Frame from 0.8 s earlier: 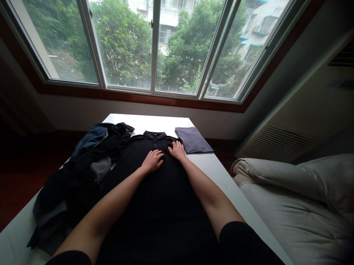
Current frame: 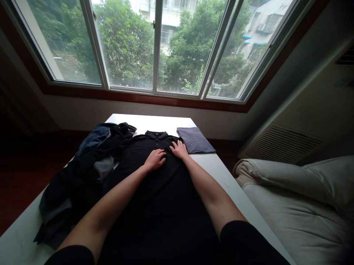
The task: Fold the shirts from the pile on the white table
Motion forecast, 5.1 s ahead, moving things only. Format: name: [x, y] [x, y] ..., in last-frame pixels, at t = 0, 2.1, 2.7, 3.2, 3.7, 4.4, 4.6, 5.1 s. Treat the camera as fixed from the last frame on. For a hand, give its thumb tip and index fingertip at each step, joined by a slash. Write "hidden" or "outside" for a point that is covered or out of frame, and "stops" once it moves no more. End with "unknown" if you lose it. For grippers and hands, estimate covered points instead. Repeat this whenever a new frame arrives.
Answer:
black polo shirt: [158, 195] [153, 196] [150, 191] [152, 192] [150, 192] [150, 194] [151, 195] [152, 197]
pile of dark and gray clothes: [87, 171] [87, 171] [87, 171] [84, 158] [94, 169] [92, 172] [92, 171] [86, 178]
right hand: [170, 147]/[173, 142] [150, 153]/[150, 147] [138, 152]/[135, 149] [145, 152]/[143, 148] [143, 158]/[142, 155] [143, 159]/[142, 157] [143, 159]/[142, 157] [143, 162]/[142, 159]

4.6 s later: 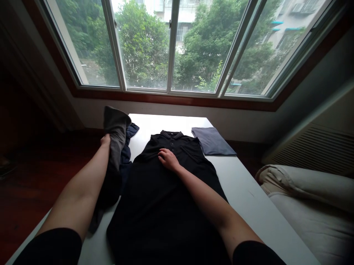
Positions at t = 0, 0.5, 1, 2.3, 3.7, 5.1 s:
black polo shirt: [166, 194] [167, 196] [170, 195] [170, 193] [168, 183] [170, 185]
pile of dark and gray clothes: [113, 166] [109, 171] [106, 164] [100, 162] [99, 168] [99, 168]
left hand: [112, 135]/[111, 137] [114, 136]/[106, 133] [131, 175]/[135, 171] [140, 162]/[135, 162] [158, 141]/[153, 135] [114, 230]/[129, 229]
right hand: [159, 157]/[158, 156] [159, 160]/[158, 158] [190, 167]/[189, 161] [193, 155]/[191, 149] [178, 141]/[182, 137] [191, 161]/[189, 155]

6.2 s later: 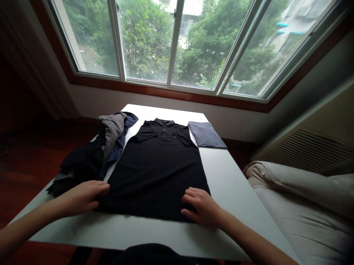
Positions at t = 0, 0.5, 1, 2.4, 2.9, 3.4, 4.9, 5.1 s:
black polo shirt: [158, 168] [160, 170] [157, 172] [164, 172] [163, 170] [164, 169] [162, 165] [162, 163]
right hand: [183, 209]/[187, 205] [215, 217]/[207, 215] [223, 223]/[218, 223] [183, 144]/[182, 140] [181, 141]/[184, 136] [181, 141]/[184, 136] [178, 133]/[180, 129] [177, 132]/[181, 129]

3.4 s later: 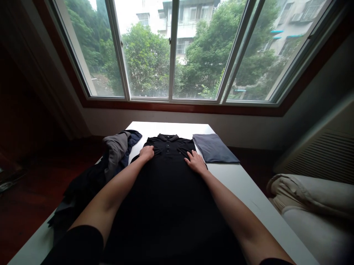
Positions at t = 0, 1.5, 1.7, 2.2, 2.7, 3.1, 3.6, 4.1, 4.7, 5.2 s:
black polo shirt: [169, 194] [167, 187] [166, 186] [166, 183] [163, 176] [163, 176] [163, 179] [160, 180] [155, 180] [153, 180]
left hand: [153, 151]/[154, 150] [154, 151]/[153, 146] [154, 150]/[152, 145] [153, 148]/[152, 143] [193, 195]/[198, 194] [223, 245]/[229, 235] [213, 240]/[211, 230] [198, 230]/[197, 227] [189, 238]/[184, 233] [181, 243]/[179, 242]
right hand: [185, 159]/[188, 153] [181, 150]/[184, 145] [181, 149]/[185, 145] [182, 145]/[185, 142] [198, 141]/[197, 141] [201, 140]/[201, 141] [191, 144]/[190, 142] [187, 145]/[188, 140] [174, 136]/[174, 135] [165, 139]/[166, 135]

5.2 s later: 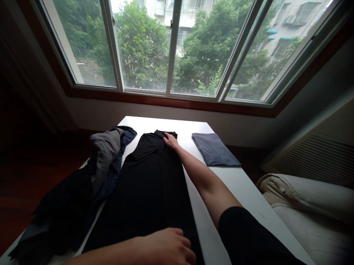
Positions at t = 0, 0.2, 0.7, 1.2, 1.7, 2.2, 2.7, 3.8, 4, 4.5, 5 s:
black polo shirt: [152, 190] [153, 191] [154, 189] [155, 190] [164, 195] [164, 193] [166, 191] [164, 194] [164, 194] [166, 196] [162, 201]
left hand: outside outside [198, 264]/[206, 231] outside/[211, 241] outside outside/[230, 263] outside/[228, 252] [149, 150]/[147, 144] [149, 149]/[146, 143] [147, 154]/[142, 147] [134, 213]/[140, 201]
right hand: [164, 138]/[165, 133] [162, 142]/[164, 136] [163, 141]/[168, 136] [163, 145]/[166, 139] [170, 149]/[174, 144] [174, 142]/[174, 139] [171, 144]/[176, 138] [168, 155]/[170, 149] [169, 155]/[169, 150] [171, 154]/[169, 154] [147, 146]/[148, 142]

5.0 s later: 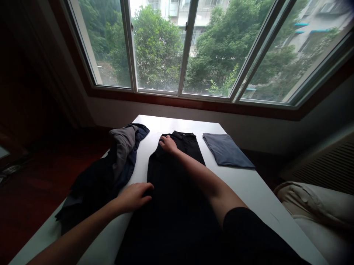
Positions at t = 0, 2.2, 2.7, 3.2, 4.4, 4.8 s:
black polo shirt: [174, 193] [188, 189] [188, 185] [185, 179] [190, 189] [190, 189]
left hand: [150, 198]/[155, 190] outside/[198, 251] [201, 254]/[209, 224] [197, 239]/[207, 219] outside/[210, 229] outside
right hand: [160, 143]/[161, 139] [183, 138]/[181, 135] [172, 144]/[172, 140] [170, 140]/[173, 134] [188, 168]/[185, 159] [213, 203]/[207, 194]

